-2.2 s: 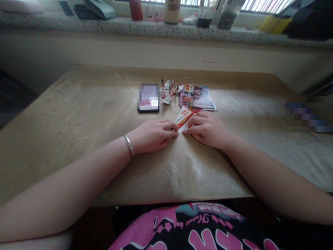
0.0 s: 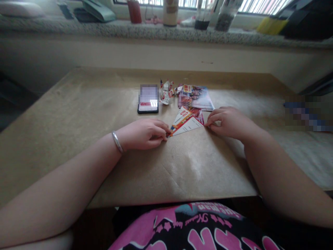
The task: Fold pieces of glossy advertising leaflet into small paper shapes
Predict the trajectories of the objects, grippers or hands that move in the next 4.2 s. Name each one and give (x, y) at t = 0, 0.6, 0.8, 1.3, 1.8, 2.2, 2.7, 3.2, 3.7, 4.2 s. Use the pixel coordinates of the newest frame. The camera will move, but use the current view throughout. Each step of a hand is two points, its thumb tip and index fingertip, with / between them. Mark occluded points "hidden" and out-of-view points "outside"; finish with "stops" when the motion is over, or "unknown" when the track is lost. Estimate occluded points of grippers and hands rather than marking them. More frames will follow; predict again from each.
folded glossy leaflet piece: (187, 121) (185, 122) (182, 121) (179, 123) (179, 125) (182, 121) stops
left hand: (160, 139)/(166, 144) (166, 136)/(166, 136) (169, 136)/(169, 134) (174, 131)/(172, 132) (169, 127)/(167, 129) (165, 124)/(162, 126) (167, 125)/(163, 122) (173, 128)/(168, 130) (169, 128)/(165, 130) (166, 131)/(162, 132)
right hand: (212, 125)/(207, 128) (199, 127)/(194, 119) (189, 131)/(187, 127) (180, 130)/(180, 133) (189, 128)/(187, 131) (196, 123)/(194, 125) (192, 125)/(191, 127) (188, 128)/(186, 130) (191, 128)/(190, 129) (194, 128)/(192, 129)

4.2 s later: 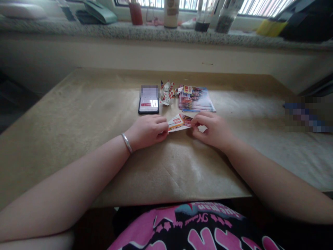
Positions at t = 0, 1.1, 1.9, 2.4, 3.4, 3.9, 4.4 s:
folded glossy leaflet piece: (181, 122) (179, 129) (173, 131) (175, 133) (172, 132) (175, 130) (175, 129)
left hand: (167, 131)/(163, 133) (171, 135)/(173, 134) (167, 132)/(175, 124) (166, 132)/(174, 121) (167, 122)/(168, 111) (164, 131)/(169, 128) (172, 139)/(178, 126)
right hand: (194, 129)/(193, 129) (185, 136)/(183, 126) (187, 129)/(186, 130) (197, 133)/(190, 137) (185, 146)/(180, 128) (191, 140)/(187, 125) (191, 136)/(178, 135)

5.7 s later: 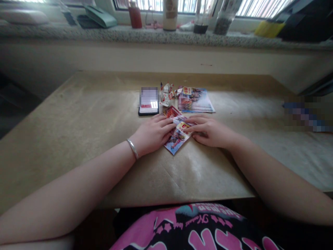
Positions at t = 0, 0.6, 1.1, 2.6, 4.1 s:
folded glossy leaflet piece: (176, 131) (177, 129) (177, 126) (178, 126) (180, 125)
left hand: (172, 133)/(175, 126) (177, 144)/(181, 128) (174, 140)/(179, 127) (176, 147)/(185, 138) (179, 148)/(187, 138)
right hand: (193, 134)/(183, 132) (189, 133)/(184, 134) (185, 129)/(185, 130) (193, 121)/(196, 122) (190, 123)/(198, 123)

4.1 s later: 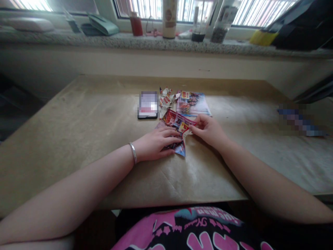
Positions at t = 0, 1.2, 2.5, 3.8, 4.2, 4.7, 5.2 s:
folded glossy leaflet piece: (177, 129) (175, 137) (176, 131) (174, 127) (177, 125) (176, 126) (174, 120)
left hand: (175, 152)/(183, 142) (175, 158)/(178, 121) (170, 136)/(176, 115) (177, 135)/(177, 120) (174, 129)/(177, 127) (173, 130)/(180, 129) (176, 133)/(180, 129)
right hand: (186, 128)/(194, 128) (183, 136)/(183, 133) (181, 132)/(188, 132) (182, 131)/(179, 129) (183, 130)/(181, 130) (182, 134)/(180, 135) (182, 132)/(181, 134)

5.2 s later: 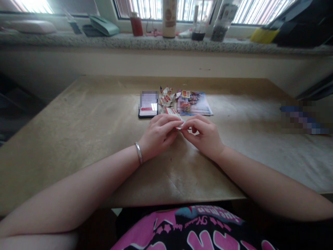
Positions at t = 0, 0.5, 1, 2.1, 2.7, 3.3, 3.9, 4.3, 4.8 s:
folded glossy leaflet piece: (176, 117) (176, 120) (176, 119) (177, 121) (179, 121) (179, 122) (179, 122) (185, 118) (184, 124)
left hand: (178, 131)/(182, 127) (178, 129)/(177, 129) (174, 128)/(174, 128) (178, 131)/(175, 130) (177, 131)/(174, 128) (176, 130)/(173, 129) (173, 126)/(172, 117) (170, 128)/(168, 127) (170, 129)/(169, 130)
right hand: (183, 129)/(182, 132) (182, 130)/(183, 132) (184, 129)/(182, 127) (182, 130)/(182, 131) (184, 130)/(183, 131) (185, 130)/(184, 130) (186, 130)/(185, 123) (190, 128)/(185, 118) (188, 131)/(187, 128)

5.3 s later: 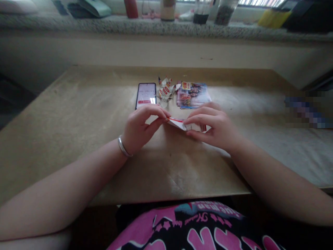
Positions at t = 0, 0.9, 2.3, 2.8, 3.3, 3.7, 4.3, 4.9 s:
folded glossy leaflet piece: (183, 124) (181, 126) (183, 120) (182, 120) (177, 127) (176, 127) (175, 122) (175, 111)
left hand: (167, 119)/(165, 120) (171, 123)/(169, 121) (171, 127)/(174, 126) (179, 133)/(180, 133) (182, 130)/(178, 131) (179, 126)/(174, 127) (180, 125)/(174, 123) (176, 122)/(175, 119)
right hand: (187, 132)/(184, 126) (185, 134)/(185, 136) (192, 116)/(195, 112) (189, 121)/(189, 116) (183, 128)/(183, 127) (182, 130)/(181, 126) (177, 129)/(176, 124) (187, 121)/(181, 121)

